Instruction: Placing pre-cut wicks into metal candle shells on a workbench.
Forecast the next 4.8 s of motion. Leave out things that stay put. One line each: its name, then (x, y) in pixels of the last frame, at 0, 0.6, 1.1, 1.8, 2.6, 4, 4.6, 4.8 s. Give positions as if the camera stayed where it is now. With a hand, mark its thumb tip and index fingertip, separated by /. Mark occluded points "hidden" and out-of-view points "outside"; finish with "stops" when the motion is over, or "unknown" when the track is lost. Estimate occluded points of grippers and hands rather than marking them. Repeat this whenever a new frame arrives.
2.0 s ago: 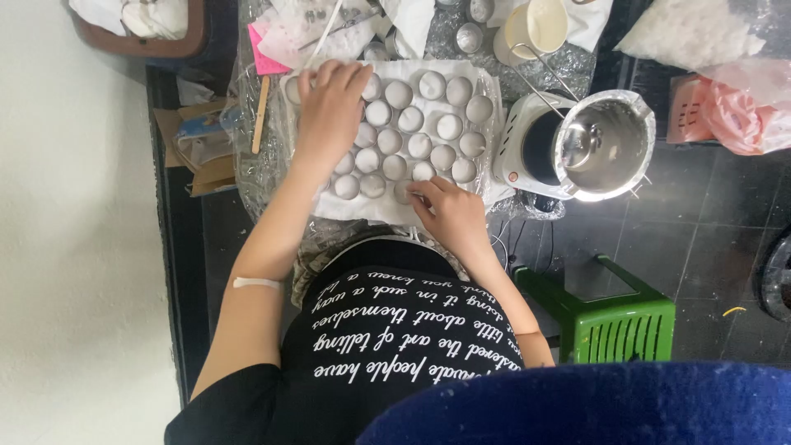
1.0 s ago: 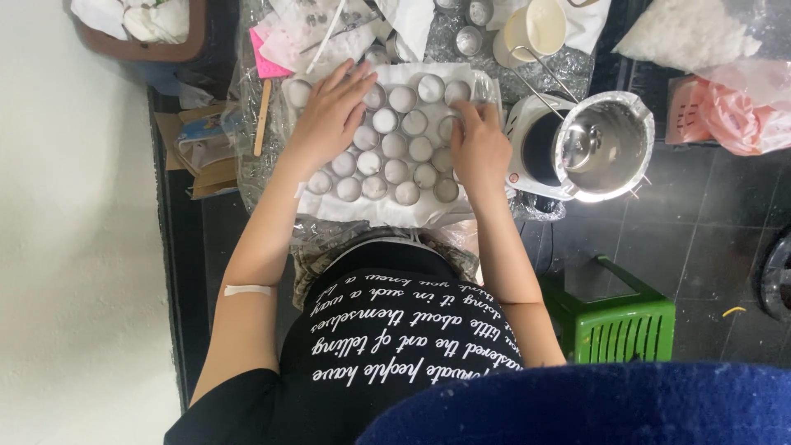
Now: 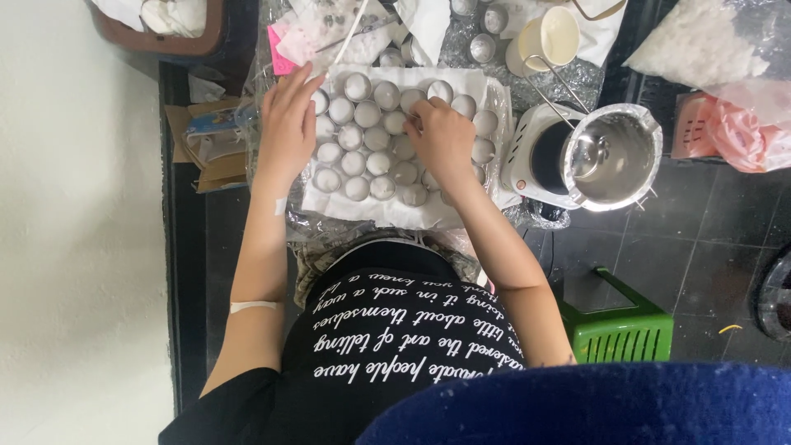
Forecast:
round metal tealight shell: hidden hidden hidden hidden hidden (490, 183) (523, 197) (521, 197)
left hand: (311, 101)/(320, 79) (357, 111)/(356, 87) (354, 107)/(346, 103) (321, 154)/(317, 145) (317, 148)/(303, 136) (479, 186)/(495, 165) (517, 216)/(537, 169) (516, 219)/(532, 178)
right hand: (407, 125)/(416, 120) (417, 129)/(420, 124) (427, 132)/(431, 129) (416, 157)/(416, 147) (356, 137)/(368, 130) (508, 180)/(517, 173) (639, 191)/(648, 178) (589, 194)/(583, 180)

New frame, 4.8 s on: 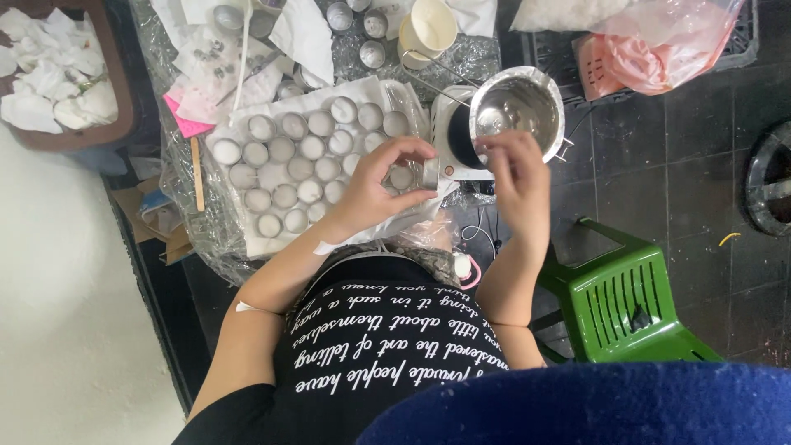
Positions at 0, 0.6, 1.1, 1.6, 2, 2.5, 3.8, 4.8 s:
round metal tealight shell: (428, 173) (414, 177) (419, 175) (419, 188) (427, 189) (430, 192) (506, 139) (522, 114)
left hand: (433, 195)/(429, 152) (409, 189)/(422, 157) (423, 194)/(426, 157) (416, 192)/(429, 175) (428, 215)/(431, 165) (426, 213)/(426, 178) (502, 158)/(515, 118) (513, 129)/(538, 99)
right hand: (500, 148)/(488, 137) (452, 171)/(456, 162) (443, 172)/(442, 170) (444, 176)/(444, 174) (579, 120)/(579, 112) (470, 186)/(467, 177) (538, 153)/(542, 149) (540, 125)/(557, 134)

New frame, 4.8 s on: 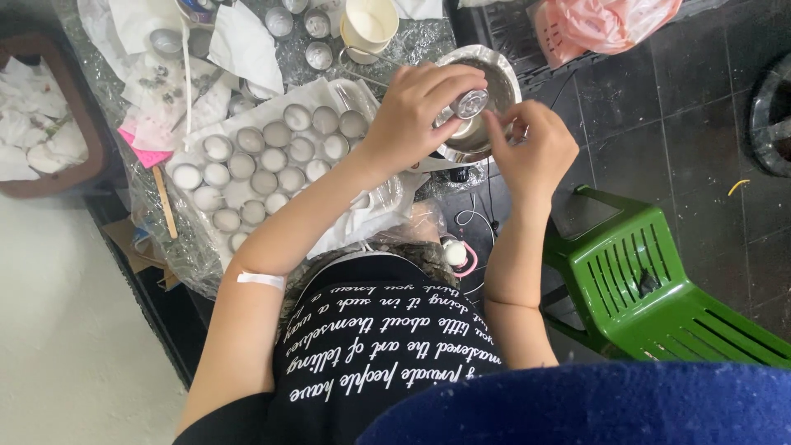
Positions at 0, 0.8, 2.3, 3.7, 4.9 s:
round metal tealight shell: (468, 103) (261, 165) hidden hidden hidden
round metal tealight shell: hidden hidden (266, 223) (261, 207) (412, 139)
left hand: (464, 119)/(479, 85) (277, 163)/(268, 146) (271, 240)/(260, 216) (259, 219)/(247, 211) (393, 141)/(408, 117)
right hand: (492, 110)/(510, 117) (483, 120)/(481, 109) (292, 223)/(282, 208) (279, 207)/(269, 197) (492, 119)/(490, 101)

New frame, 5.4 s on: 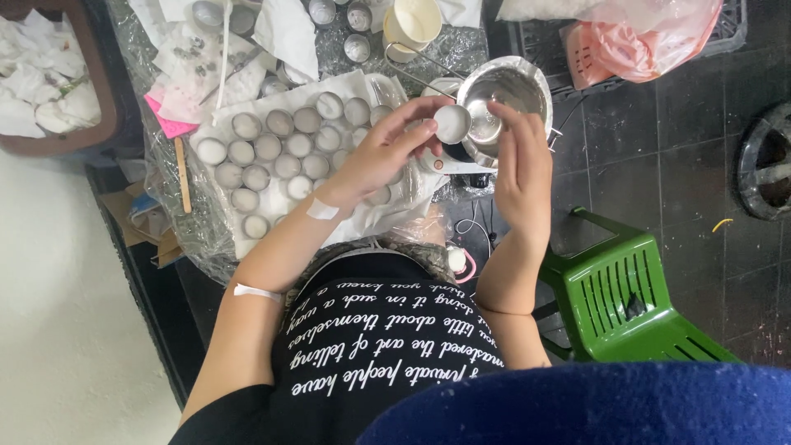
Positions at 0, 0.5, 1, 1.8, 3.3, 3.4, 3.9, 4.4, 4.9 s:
round metal tealight shell: (451, 124) (461, 136) (479, 132) (498, 121) (274, 217) (274, 216) (271, 210) stops
round metal tealight shell: hidden hidden hidden hidden (307, 224) (307, 224) (307, 224) (307, 222) (370, 207)
left hand: (433, 126)/(453, 107) (450, 122)/(467, 123) (483, 115)/(477, 137) (482, 106)/(487, 113) (281, 229)/(277, 202) (275, 233)/(271, 212) (299, 247)/(289, 220) (337, 233)/(333, 228) (372, 228)/(366, 192)
right hand: (508, 129)/(493, 110) (494, 144)/(496, 136) (509, 133)/(515, 131) (522, 133)/(524, 129) (532, 126)/(528, 121) (534, 127)/(529, 114) (494, 125)/(491, 124) (387, 208)/(398, 199) (391, 199)/(396, 196)

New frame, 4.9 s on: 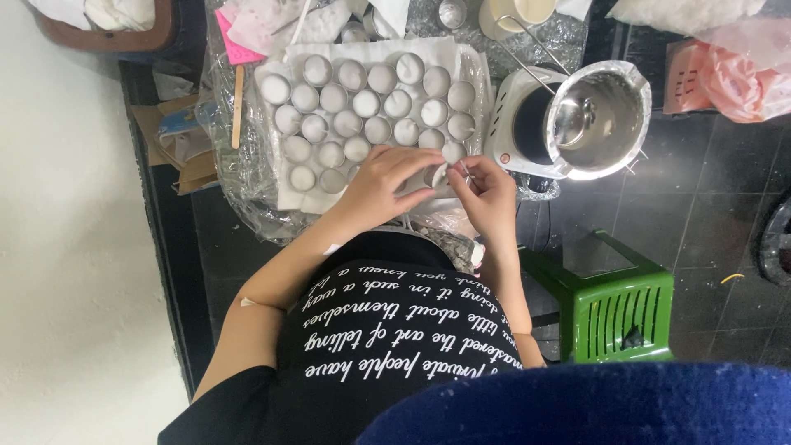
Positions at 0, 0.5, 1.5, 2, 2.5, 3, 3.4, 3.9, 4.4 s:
round metal tealight shell: (436, 176) (441, 174) (606, 167) (587, 151) (560, 145) (569, 150) stops
left hand: (433, 199)/(439, 159) (440, 196)/(445, 153) (593, 180)/(611, 149) (578, 128)/(601, 128) (541, 105)/(573, 148) (551, 137)/(582, 129) (557, 149)/(590, 133) (555, 142)/(578, 134) (555, 139)/(579, 134)
right hand: (452, 173)/(457, 170) (470, 186)/(476, 178) (616, 181)/(623, 174) (621, 158)/(627, 129) (616, 141)/(622, 143) (589, 171)/(596, 157) (631, 132)/(628, 144) (628, 151)/(636, 129) (620, 154)/(624, 145)

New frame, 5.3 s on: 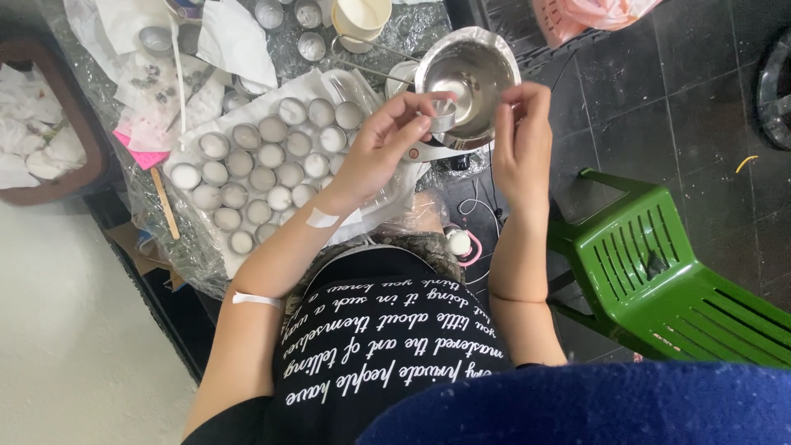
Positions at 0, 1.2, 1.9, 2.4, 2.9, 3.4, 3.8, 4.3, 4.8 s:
round metal tealight shell: (440, 115) (437, 119) (441, 124) (453, 125) (452, 123) (451, 123) (449, 130) (267, 199) (314, 229)
left hand: (425, 122)/(431, 122) (434, 144)/(443, 125) (439, 149)/(446, 132) (448, 151)/(457, 135) (451, 152)/(460, 135) (450, 152)/(458, 135) (446, 159)/(452, 144) (281, 212)/(279, 203) (324, 243)/(315, 240)
right hand: (500, 106)/(505, 92) (460, 134)/(462, 132) (465, 135)/(469, 134) (483, 136)/(489, 137) (472, 143)/(474, 143) (470, 143)/(472, 143) (484, 136)/(490, 141) (512, 95)/(504, 90) (479, 86)/(485, 78)

